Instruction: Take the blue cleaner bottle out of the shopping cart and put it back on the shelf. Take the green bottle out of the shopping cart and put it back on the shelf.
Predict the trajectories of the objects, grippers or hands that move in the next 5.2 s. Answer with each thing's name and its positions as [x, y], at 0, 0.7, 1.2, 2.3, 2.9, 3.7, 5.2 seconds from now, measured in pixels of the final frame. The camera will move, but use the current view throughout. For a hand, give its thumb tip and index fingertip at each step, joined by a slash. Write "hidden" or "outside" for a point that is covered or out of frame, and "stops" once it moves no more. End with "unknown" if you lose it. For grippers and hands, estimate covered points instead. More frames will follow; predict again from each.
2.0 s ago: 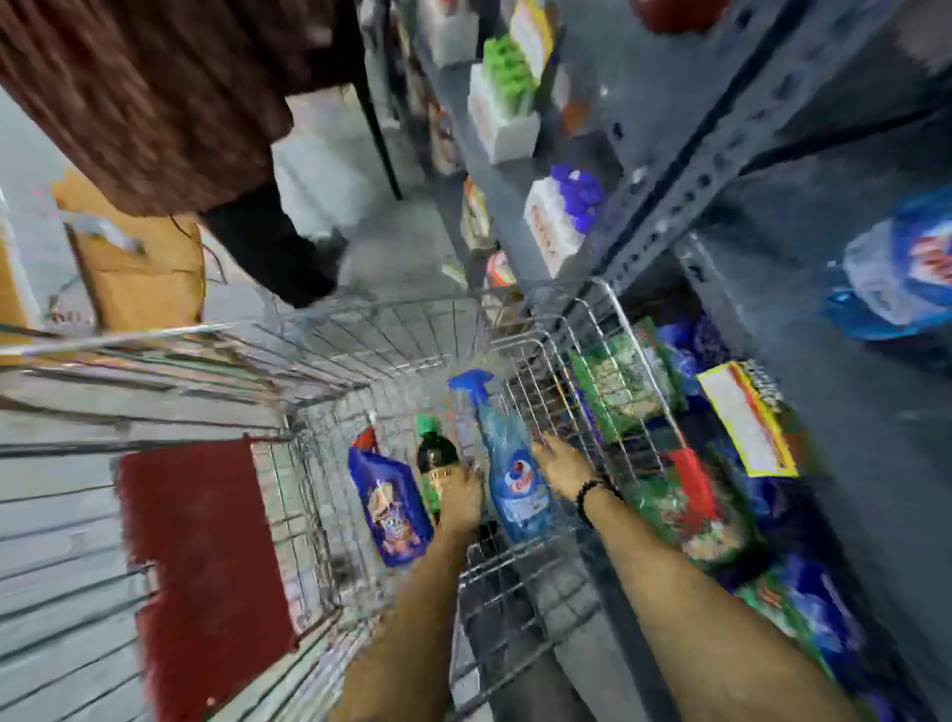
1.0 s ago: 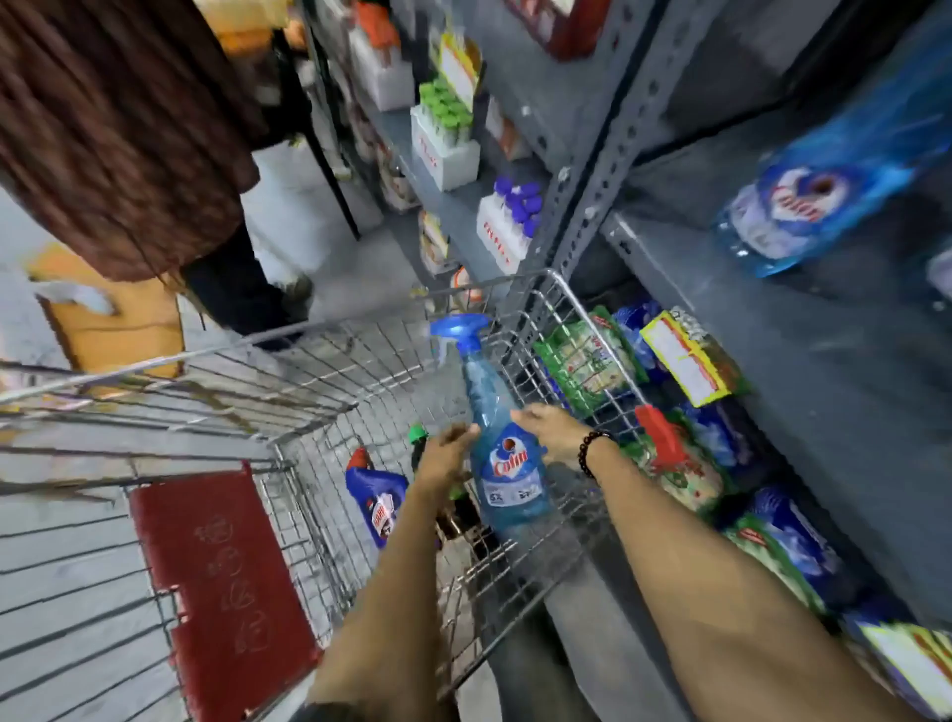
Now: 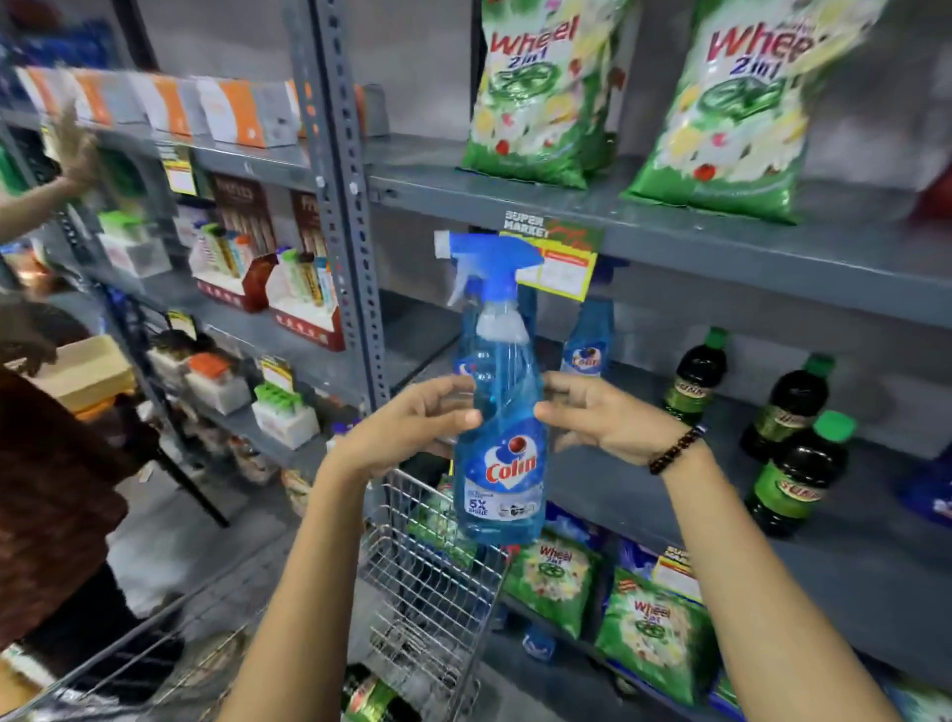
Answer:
blue Colin spray bottle: [501, 414] [556, 379] [563, 371] stops
dark Sunny bottle with green cap and label: [375, 700] hidden hidden [380, 709] [409, 558] [690, 458] [687, 450]
left hand: [479, 417]/[496, 394] [542, 375]/[548, 360] [447, 509]/[450, 494] [344, 705]/[361, 703] [375, 549]/[377, 550] [674, 431]/[683, 422] [345, 656]/[346, 652]
right hand: [528, 410]/[508, 395] [571, 383]/[565, 364] [515, 478]/[511, 477] [367, 669]/[376, 693] [416, 528]/[411, 529] [730, 450]/[709, 414] [406, 588]/[418, 576]

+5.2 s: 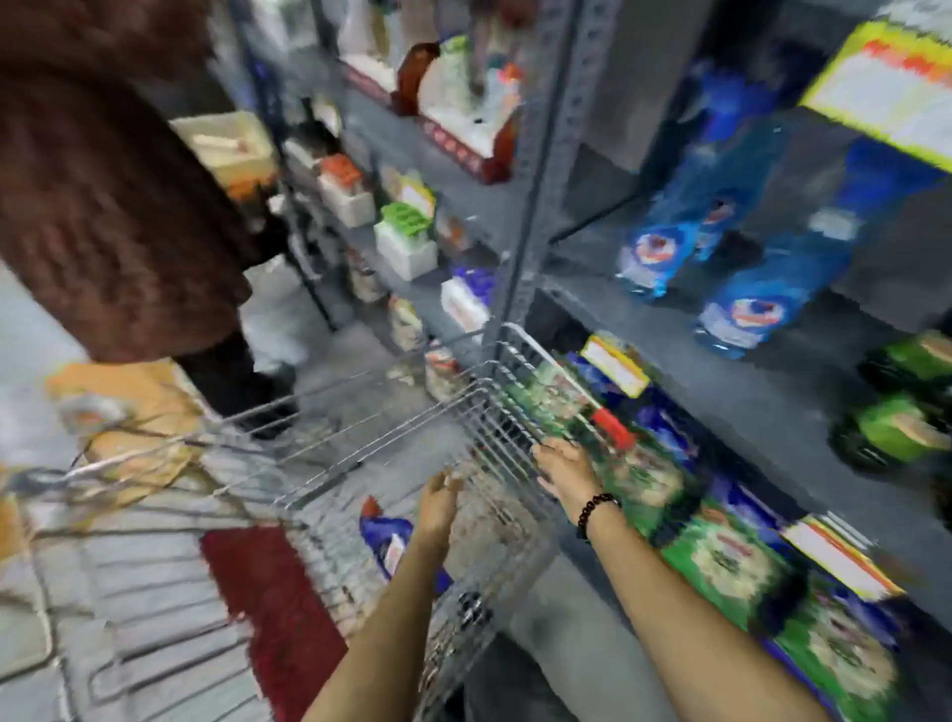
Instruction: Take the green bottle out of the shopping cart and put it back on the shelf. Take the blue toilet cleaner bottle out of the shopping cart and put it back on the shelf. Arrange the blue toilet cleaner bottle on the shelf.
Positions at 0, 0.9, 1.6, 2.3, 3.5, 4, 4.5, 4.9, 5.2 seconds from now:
blue Harpic toilet cleaner bottle: [394, 546] [383, 523] [655, 584] hidden outside outside outside outside outside
left hand: [459, 482]/[456, 477] [377, 559]/[391, 557] [541, 439]/[554, 443] unknown
right hand: [530, 448]/[538, 440] [407, 533]/[410, 540] [614, 455]/[603, 445] unknown

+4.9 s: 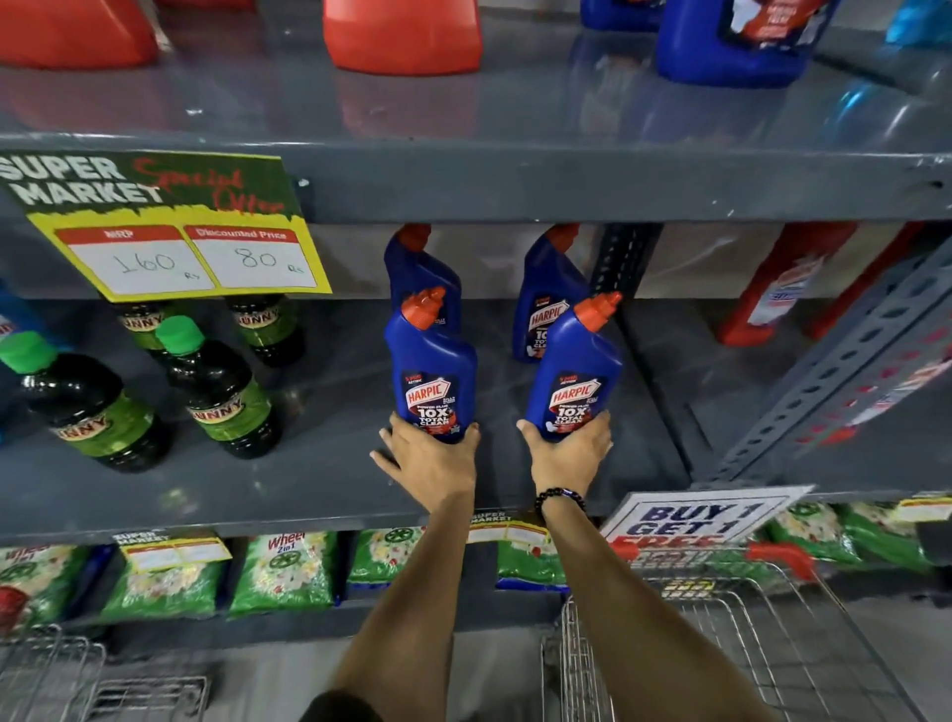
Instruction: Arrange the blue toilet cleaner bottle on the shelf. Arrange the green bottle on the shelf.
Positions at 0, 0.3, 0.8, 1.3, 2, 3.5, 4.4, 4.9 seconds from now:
dark Sunny bottle with green cap and label: [89, 406] [89, 406] [89, 406] [89, 406] [89, 406] [89, 406] [106, 396] [106, 391]
blue Harpic toilet cleaner bottle: [431, 372] [432, 372] [430, 370] [431, 368] [426, 368] [480, 376] stops
left hand: [476, 424]/[393, 416] [476, 425]/[393, 415] [473, 425]/[388, 414] [472, 424]/[387, 412] [470, 423]/[389, 412] [133, 505]/[99, 485] [149, 448]/[118, 421] [149, 444]/[116, 418]
right hand: [517, 420]/[601, 410] [519, 416]/[594, 401] [517, 418]/[597, 402] [520, 417]/[595, 401] [520, 417]/[596, 402] [239, 492]/[312, 450] [209, 445]/[277, 411] [213, 438]/[277, 405]

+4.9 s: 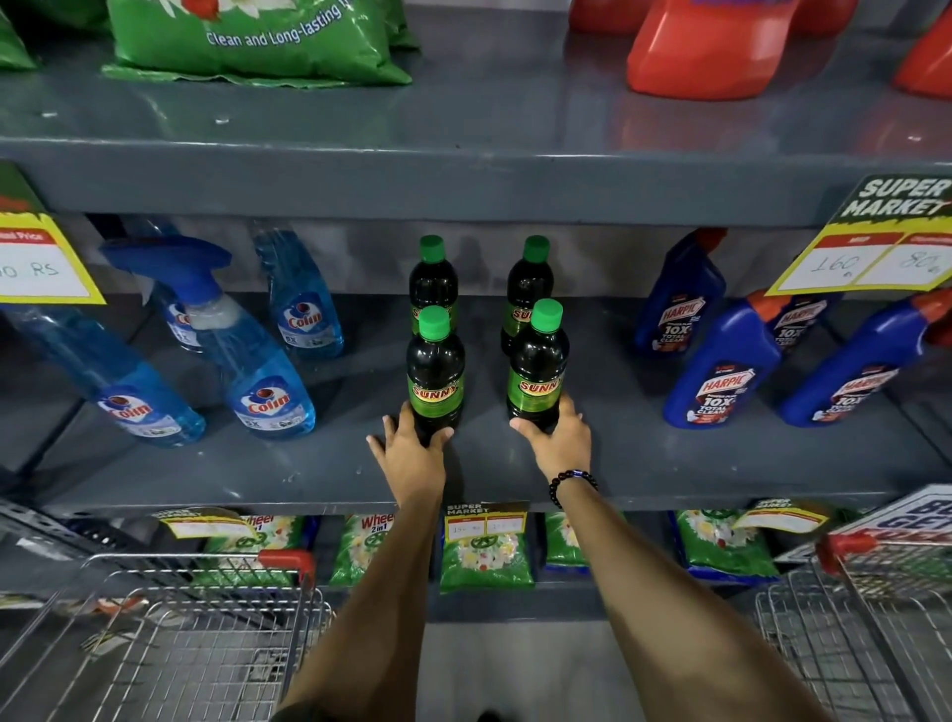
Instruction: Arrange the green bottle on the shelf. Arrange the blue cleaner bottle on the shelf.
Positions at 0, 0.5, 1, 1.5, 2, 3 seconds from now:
blue Colin spray bottle: [248, 362] [248, 362] [248, 362] [248, 362] [296, 361] [299, 360]
left hand: [443, 425]/[405, 401] [441, 424]/[405, 399] [446, 432]/[393, 396] [269, 475]/[208, 463] [207, 448]/[129, 429] [209, 428]/[127, 425]
right hand: [511, 421]/[551, 393] [512, 422]/[545, 402] [510, 439]/[561, 395] [354, 481]/[400, 438] [270, 446]/[304, 422] [275, 434]/[306, 413]

